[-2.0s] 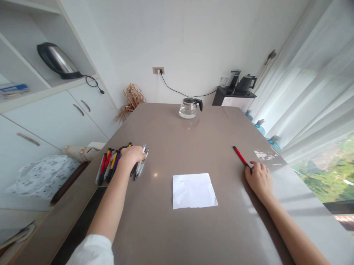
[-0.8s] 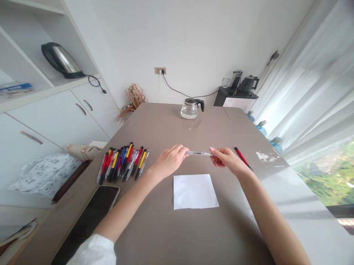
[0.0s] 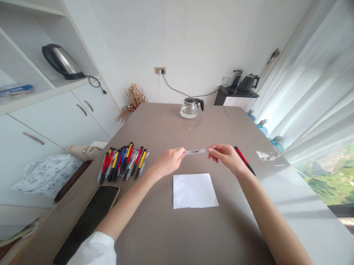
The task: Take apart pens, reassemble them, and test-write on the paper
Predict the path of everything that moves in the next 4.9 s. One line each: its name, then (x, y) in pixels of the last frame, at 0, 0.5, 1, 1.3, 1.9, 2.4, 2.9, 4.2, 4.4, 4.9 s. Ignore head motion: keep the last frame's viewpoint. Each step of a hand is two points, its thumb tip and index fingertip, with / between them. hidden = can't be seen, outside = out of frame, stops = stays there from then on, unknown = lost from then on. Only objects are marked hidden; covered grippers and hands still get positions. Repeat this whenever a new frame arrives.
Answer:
right hand: (211, 150)/(208, 155) (209, 154)/(207, 152) (211, 151)/(207, 151) (212, 148)/(208, 153) (211, 148)/(207, 152) (208, 155)/(205, 151) (207, 151)/(205, 156) (206, 155)/(203, 153) stops

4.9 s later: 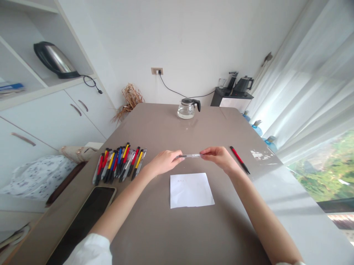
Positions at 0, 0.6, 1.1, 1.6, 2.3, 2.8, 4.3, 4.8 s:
clear pen body: (194, 155) (195, 154) (202, 150) (199, 153) (197, 156) (198, 155) (203, 152) (205, 153)
thin pen ink refill: hidden hidden (187, 153) (184, 151) (181, 153) stops
left hand: (183, 159)/(182, 160) (183, 158)/(179, 160) (182, 158)/(177, 161) (188, 156)/(191, 161) (188, 160)/(188, 161) stops
right hand: (203, 156)/(201, 154) (205, 154)/(203, 151) (212, 149)/(211, 145) (208, 151)/(207, 147) (205, 152)/(204, 148) (207, 150)/(205, 146) (208, 155)/(207, 154) (211, 158)/(211, 160)

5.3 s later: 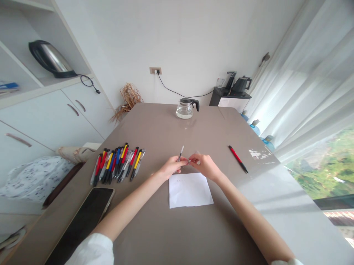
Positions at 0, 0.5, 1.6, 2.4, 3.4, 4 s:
thin pen ink refill: (180, 153) (179, 153) (178, 153) (180, 153) (183, 153) (191, 154)
small black pen clicker: (188, 160) (188, 161) (188, 162) (203, 157) hidden hidden
left hand: (188, 162)/(188, 162) (186, 161)/(186, 161) (187, 162)/(184, 160) (181, 156)/(184, 158) (184, 157)/(186, 158) (189, 159)/(188, 163)
right hand: (192, 163)/(189, 161) (203, 158)/(202, 161) (191, 164)/(187, 163) (207, 158)/(206, 156) (204, 155)/(206, 155) (195, 154)/(192, 155)

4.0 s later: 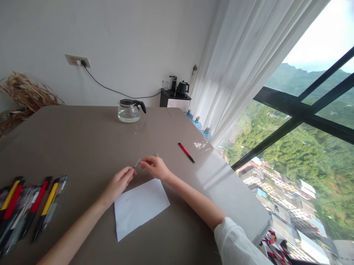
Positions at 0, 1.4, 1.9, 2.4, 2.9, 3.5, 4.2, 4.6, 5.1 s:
thin pen ink refill: (136, 165) (152, 155) (149, 165) (147, 173) stops
translucent pen grip sleeve: hidden hidden hidden (131, 172) (125, 167) (125, 165) (123, 170) (127, 168) (128, 167)
clear pen tip section: hidden hidden hidden (131, 173) (127, 169) (126, 169) (121, 177) hidden hidden
left hand: (136, 171)/(136, 175) (130, 171)/(132, 177) (127, 171)/(133, 171) (132, 175)/(132, 169) (125, 168)/(124, 163) (120, 165)/(121, 161) (122, 166)/(125, 159) (130, 170)/(133, 166) (132, 174)/(134, 173)
right hand: (141, 163)/(139, 165) (161, 154)/(159, 153) (157, 177)/(154, 178) (136, 169)/(135, 167) (137, 167)/(135, 167) (146, 158)/(146, 158) (146, 164)/(149, 167) (139, 163)/(140, 167) (136, 166)/(139, 175)

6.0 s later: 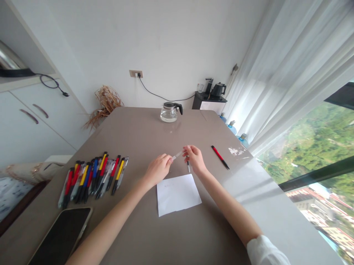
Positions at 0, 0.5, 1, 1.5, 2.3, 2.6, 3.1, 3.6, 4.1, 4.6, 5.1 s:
clear pen tip section: (178, 155) (178, 161) (178, 164) (176, 163) (175, 163) (175, 163) (169, 163) (162, 154) (163, 152) (165, 149) (167, 151)
left hand: (171, 160)/(171, 165) (171, 157)/(169, 156) (173, 159)/(169, 158) (163, 152)/(161, 158) (168, 157)/(168, 159) (167, 157)/(167, 159) (171, 156)/(171, 154) (161, 149)/(161, 146) (160, 147)/(160, 145) (162, 148)/(162, 143) (164, 151)/(165, 147)
right hand: (190, 145)/(186, 148) (177, 153)/(181, 160) (176, 156)/(183, 161) (192, 149)/(195, 156) (176, 173)/(174, 152) (176, 173)/(175, 158) (169, 172)/(168, 152) (171, 165)/(171, 158) (173, 161)/(167, 157) (174, 156)/(171, 153) (177, 154)/(175, 151)

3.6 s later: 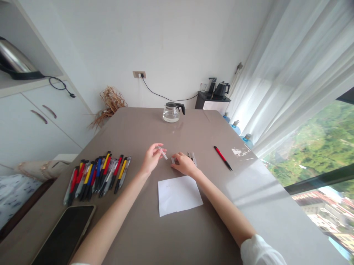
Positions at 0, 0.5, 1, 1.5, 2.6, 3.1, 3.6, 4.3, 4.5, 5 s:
translucent pen grip sleeve: (173, 160) (169, 157) (172, 153) (173, 151) (174, 155) (175, 153) (176, 155) (175, 159) stops
clear pen tip section: (164, 154) (165, 152) (167, 149) (169, 151) hidden (178, 154) (179, 154) (178, 159) (178, 160) (175, 156)
left hand: (163, 149)/(163, 146) (162, 148)/(162, 145) (164, 148)/(164, 143) (165, 151)/(167, 147) (173, 157)/(174, 156) (173, 156)/(173, 153) (174, 157)/(176, 154) (175, 161)/(175, 161) (176, 161)/(175, 163) (174, 158)/(174, 163)
right hand: (173, 165)/(173, 158) (174, 162)/(168, 158) (176, 157)/(172, 153) (179, 154)/(176, 151) (178, 156)/(173, 154) (181, 153)/(177, 150) (182, 153)/(181, 154) (190, 164)/(188, 159) (189, 165)/(188, 160) (188, 161)/(187, 162)

